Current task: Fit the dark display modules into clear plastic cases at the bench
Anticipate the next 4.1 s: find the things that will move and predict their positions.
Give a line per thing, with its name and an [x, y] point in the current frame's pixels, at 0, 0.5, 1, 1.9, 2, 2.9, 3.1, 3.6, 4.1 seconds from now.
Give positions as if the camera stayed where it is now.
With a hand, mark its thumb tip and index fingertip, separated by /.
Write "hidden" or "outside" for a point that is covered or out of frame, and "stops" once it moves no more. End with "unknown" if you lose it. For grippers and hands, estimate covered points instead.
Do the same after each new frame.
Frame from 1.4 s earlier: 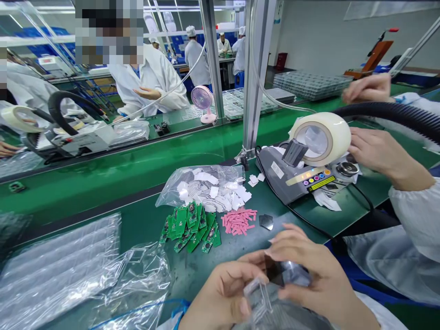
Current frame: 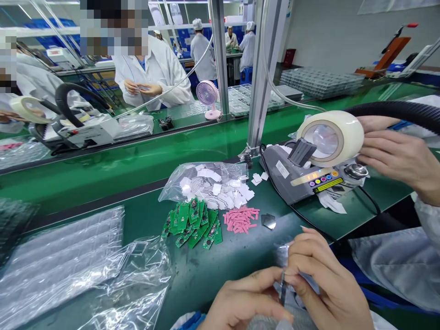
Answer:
dark display module: [283, 289] [280, 284] hidden hidden hidden hidden [270, 272] [271, 277] [271, 277]
clear plastic case: hidden [278, 321] [277, 316] [277, 317] [276, 317] [273, 305] [252, 283] [252, 299] [246, 306]
left hand: outside/[297, 320] outside/[290, 315] outside/[291, 306] [279, 328]/[295, 310] [278, 327]/[294, 310] [270, 300]/[282, 292] [245, 279]/[263, 274] [243, 291]/[264, 284] [236, 301]/[259, 289]
right hand: [289, 268]/[291, 282] [290, 268]/[286, 282] [290, 269]/[286, 287] [290, 272]/[286, 290] [289, 271]/[285, 288] [291, 272]/[288, 289] [305, 273]/[306, 291] [283, 308]/[274, 252] [280, 277]/[265, 269]

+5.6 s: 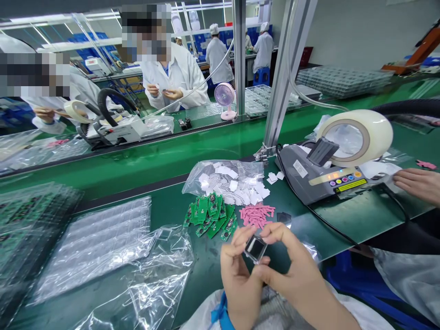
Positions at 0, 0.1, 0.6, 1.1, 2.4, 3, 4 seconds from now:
dark display module: [256, 248] [252, 241] [249, 266] [264, 269] [263, 264] hidden [279, 267]
clear plastic case: [256, 249] [252, 241] [249, 266] [265, 271] [263, 264] hidden [279, 267]
pink connector strip: hidden hidden hidden hidden [257, 251] hidden [273, 254]
white backing sheet: hidden hidden hidden hidden [262, 191] [281, 232] [283, 258]
left hand: [261, 256]/[247, 254] [253, 247]/[246, 242] [237, 260]/[256, 249] [257, 269]/[273, 258] [251, 261]/[262, 250] unknown
right hand: [258, 268]/[267, 251] [262, 266]/[270, 242] [267, 206]/[271, 208] [279, 241]/[280, 253] [260, 192]/[263, 190] [283, 230]/[275, 229] [288, 251]/[274, 243]

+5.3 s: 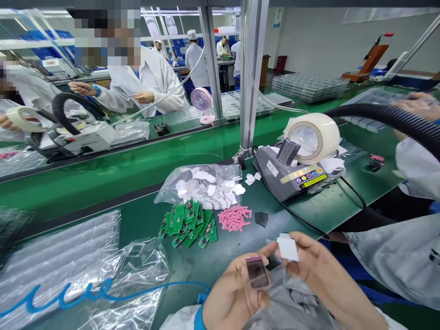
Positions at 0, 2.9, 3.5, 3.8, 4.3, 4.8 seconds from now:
dark display module: [257, 272] hidden [269, 260] [260, 258] [256, 261] [227, 295]
clear plastic case: [257, 273] hidden [269, 261] [260, 259] [256, 262] [227, 295]
pink connector strip: [253, 258] hidden [269, 248] [260, 255] [246, 267] [230, 279]
white backing sheet: [287, 248] hidden hidden [260, 260] [256, 263] [227, 296]
right hand: [292, 252]/[280, 246] [317, 191]/[316, 195] [297, 252]/[300, 261] [266, 255]/[272, 270] [257, 251]/[262, 265] [226, 233]/[236, 247]

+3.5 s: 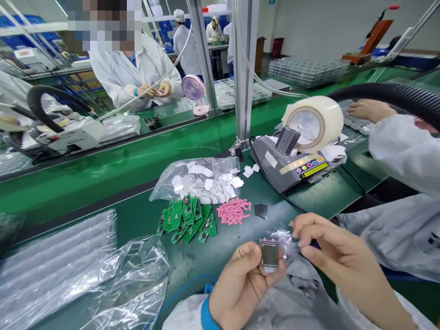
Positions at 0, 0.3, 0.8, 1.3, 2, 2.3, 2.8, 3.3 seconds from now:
dark display module: [270, 255] [261, 253] [257, 256] [229, 292] hidden hidden hidden hidden
clear plastic case: [270, 256] [261, 254] [257, 257] [229, 292] [178, 283] [180, 284] hidden hidden
pink connector strip: [270, 243] [262, 250] [246, 263] [231, 276] [188, 277] hidden hidden hidden
white backing sheet: hidden [261, 255] [258, 258] [229, 293] [176, 283] [178, 284] hidden hidden
green circuit board: hidden hidden hidden hidden hidden [162, 213] [160, 328] hidden
left hand: [261, 248]/[260, 256] [255, 245]/[252, 259] [250, 247]/[250, 257] [222, 278]/[219, 291] [183, 286]/[181, 265] [183, 289]/[167, 251] [232, 291]/[196, 244] [237, 311]/[195, 256]
right hand: [300, 247]/[304, 256] [267, 250]/[274, 265] [258, 246]/[263, 259] [225, 229]/[236, 242] [181, 213]/[180, 210] [180, 213]/[175, 208] [233, 300]/[220, 284] [256, 324]/[236, 304]

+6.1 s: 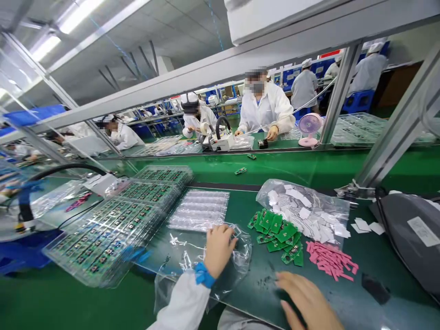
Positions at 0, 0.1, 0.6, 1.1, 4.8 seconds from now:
clear plastic case: hidden hidden [225, 227] [273, 253] [342, 314]
crumpled clear plastic bag: [199, 266] [199, 266] [213, 263] [224, 254] [224, 254]
left hand: [234, 238]/[235, 236] [237, 238]/[237, 237] [226, 224]/[224, 227] [262, 256]/[269, 267] outside
right hand: [288, 302]/[277, 286] [256, 292]/[244, 273] [245, 287]/[232, 271] [290, 274]/[280, 261] unknown

